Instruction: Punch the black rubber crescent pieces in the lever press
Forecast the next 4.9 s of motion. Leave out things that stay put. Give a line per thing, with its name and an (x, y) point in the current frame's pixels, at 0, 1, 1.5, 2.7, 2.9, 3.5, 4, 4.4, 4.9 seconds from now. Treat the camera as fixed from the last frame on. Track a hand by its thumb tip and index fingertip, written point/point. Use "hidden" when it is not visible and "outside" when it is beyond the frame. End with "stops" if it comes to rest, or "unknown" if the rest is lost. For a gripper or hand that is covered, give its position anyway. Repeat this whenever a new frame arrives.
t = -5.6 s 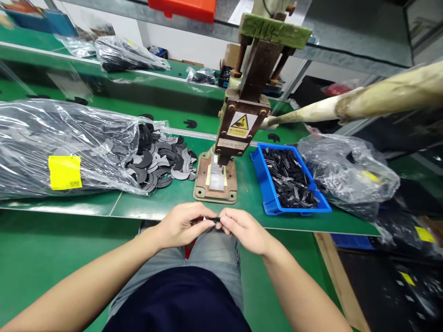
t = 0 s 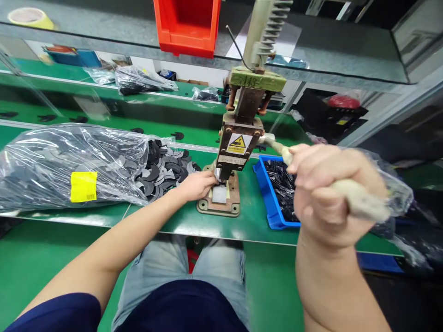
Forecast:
tape-wrapped press lever: (315, 172) (271, 178) stops
black rubber crescent piece: hidden hidden (194, 167) (215, 184) (215, 184) (218, 182) stops
black rubber crescent piece: hidden hidden hidden hidden hidden hidden (185, 174) (198, 181) (210, 178)
left hand: (212, 184)/(218, 185) (186, 168)/(193, 163) (187, 167)/(189, 166) (223, 180)/(215, 181) (223, 182)/(218, 181) (183, 187)/(187, 181) (181, 182)/(189, 180) (200, 184)/(205, 177) (214, 179)/(209, 180)
right hand: (320, 188)/(313, 188) (265, 213)/(269, 223) (265, 213)/(270, 223) (266, 214)/(269, 223) (268, 214)/(270, 223) stops

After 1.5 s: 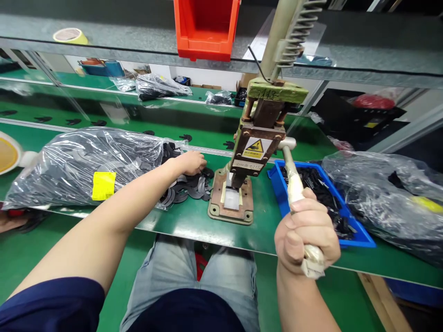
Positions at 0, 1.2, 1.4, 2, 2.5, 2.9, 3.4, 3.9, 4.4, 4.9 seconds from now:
tape-wrapped press lever: (295, 187) (295, 189) (296, 189) (295, 189) (293, 187) (291, 187) (292, 188) (290, 188) (394, 126) (409, 131)
small black plastic clip: hidden hidden hidden hidden hidden hidden hidden hidden (231, 189) (217, 218)
black rubber crescent piece: (206, 172) (227, 190) (227, 190) (230, 188) (230, 188) (230, 188) (230, 188) (230, 188) (231, 186) (221, 217)
black rubber crescent piece: hidden hidden hidden hidden (196, 179) (209, 186) (221, 183) (221, 186) (221, 188) (206, 213)
left hand: (198, 171)/(201, 170) (235, 186)/(227, 186) (235, 188)/(230, 186) (194, 192)/(198, 185) (193, 186)/(201, 184) (212, 189)/(217, 182) (226, 185)/(221, 185) (230, 185)/(218, 185) (232, 184)/(219, 186) (218, 211)/(206, 212)
right hand: (287, 228)/(291, 239) (288, 230)/(290, 240) (290, 230)/(292, 240) (290, 229)/(291, 238) (291, 229)/(293, 238) (289, 227)/(293, 237) (291, 228)/(294, 237) (291, 228)/(293, 237) (397, 120)/(418, 83) (222, 220)/(225, 212)

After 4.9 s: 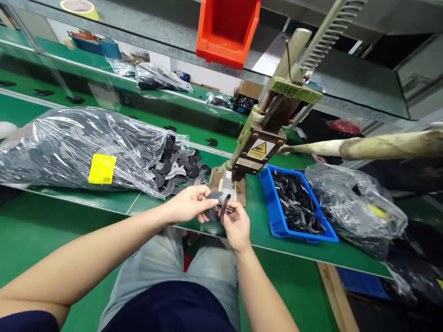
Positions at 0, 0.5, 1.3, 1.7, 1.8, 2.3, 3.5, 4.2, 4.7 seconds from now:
small black plastic clip: (223, 207) (222, 212) (242, 218) (268, 178) (279, 165) hidden (290, 163) stops
black rubber crescent piece: (224, 207) (219, 210) (237, 221) (266, 179) (278, 164) hidden (290, 162) stops
black rubber crescent piece: (213, 202) (212, 206) (236, 218) (264, 180) (276, 165) hidden (289, 165) stops
small black plastic clip: hidden hidden hidden hidden hidden hidden (237, 217) (227, 225) (222, 195)
left hand: (223, 201)/(209, 203) (222, 205)/(207, 206) (229, 215)/(223, 219) (214, 216)/(206, 222) (214, 218)/(206, 223) (214, 217)/(207, 222) (230, 228)/(236, 214) (222, 229)/(225, 224) (225, 200)/(222, 196)
right hand: (223, 211)/(225, 205) (219, 216)/(219, 210) (240, 222)/(236, 220) (269, 175)/(269, 177) (279, 159)/(280, 161) (296, 160)/(299, 158) (245, 224)/(243, 226) (234, 230)/(230, 225) (267, 211)/(264, 201)

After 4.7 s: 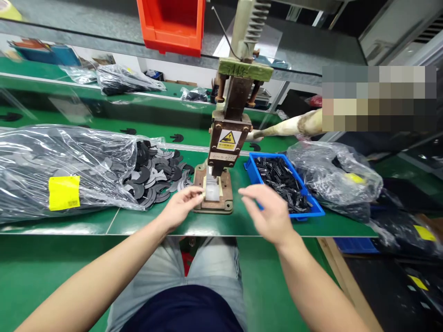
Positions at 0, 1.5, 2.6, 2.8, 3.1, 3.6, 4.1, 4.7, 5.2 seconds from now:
tape-wrapped press lever: (318, 122) (261, 172) stops
black rubber crescent piece: hidden hidden (188, 184) (187, 182) (195, 181) (208, 181) (210, 180) stops
left hand: (205, 197)/(203, 193) (181, 195)/(190, 187) (188, 189)/(190, 185) (185, 182)/(182, 182) (199, 176)/(190, 178) (215, 177)/(209, 178) (216, 179)/(213, 177) (182, 194)/(182, 187) (182, 189)/(176, 190)
right hand: (246, 201)/(241, 191) (260, 208)/(262, 216) stops

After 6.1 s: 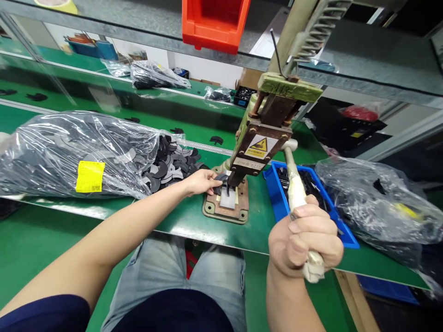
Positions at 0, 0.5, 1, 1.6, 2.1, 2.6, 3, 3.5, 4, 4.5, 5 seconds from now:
tape-wrapped press lever: (296, 191) (297, 190) (428, 138) stops
small black plastic clip: hidden hidden (221, 193) (224, 218) (220, 214) (226, 224) (224, 223) (226, 223) (233, 228) hidden hidden
black rubber crescent piece: (228, 185) (228, 185) (222, 192) (224, 219) (220, 207) (226, 222) (223, 222) (225, 222) (236, 231) hidden hidden
black rubber crescent piece: (221, 182) (220, 183) (212, 190) (213, 214) (215, 210) (219, 224) (217, 224) (220, 224) (226, 230) hidden hidden
left hand: (225, 183)/(217, 184) (227, 186)/(216, 184) (219, 190)/(206, 192) (225, 215)/(209, 215) (218, 214)/(205, 219) (226, 214)/(212, 219) (223, 215)/(210, 221) (227, 216)/(213, 217) (230, 220)/(222, 227) (216, 223)/(208, 230) (216, 222)/(208, 228)
right hand: (298, 237)/(296, 243) (302, 237)/(298, 242) (278, 194)/(296, 177) (220, 218)/(220, 215) (220, 224)/(217, 220) (228, 227)/(227, 223) (228, 228)/(228, 224) (231, 229)/(229, 224) (246, 231)/(243, 226) (301, 146)/(300, 151) (307, 159)/(309, 156)

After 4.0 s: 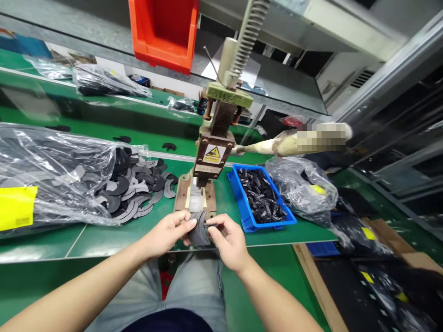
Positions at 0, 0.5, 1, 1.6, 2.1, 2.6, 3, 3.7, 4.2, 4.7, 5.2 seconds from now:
tape-wrapped press lever: (294, 143) (294, 143) (294, 143) (294, 143) (294, 143) (294, 143) (294, 143) (294, 143) (302, 138) (246, 187) (245, 186)
small black plastic clip: hidden hidden hidden hidden (252, 190) (188, 222) (188, 227) (185, 216) (198, 188) (194, 186) hidden
left hand: (197, 220)/(191, 229) (186, 227)/(179, 236) (186, 225)/(179, 234) (186, 230)/(178, 236) (183, 225)/(177, 232) (183, 229)/(187, 218) (185, 232)/(185, 226) (189, 218)/(188, 212) (191, 192)/(196, 194) (187, 186)/(192, 187) (167, 196)/(177, 181)
right hand: (211, 226)/(209, 223) (250, 149)/(251, 152) (256, 159)/(258, 156) (251, 198)/(257, 194) (247, 191)/(250, 187) (192, 225)/(191, 208) (194, 230)/(193, 214) (213, 217)/(207, 207) (393, 129)/(301, 114) (242, 227)/(242, 232) (242, 223)/(242, 230)

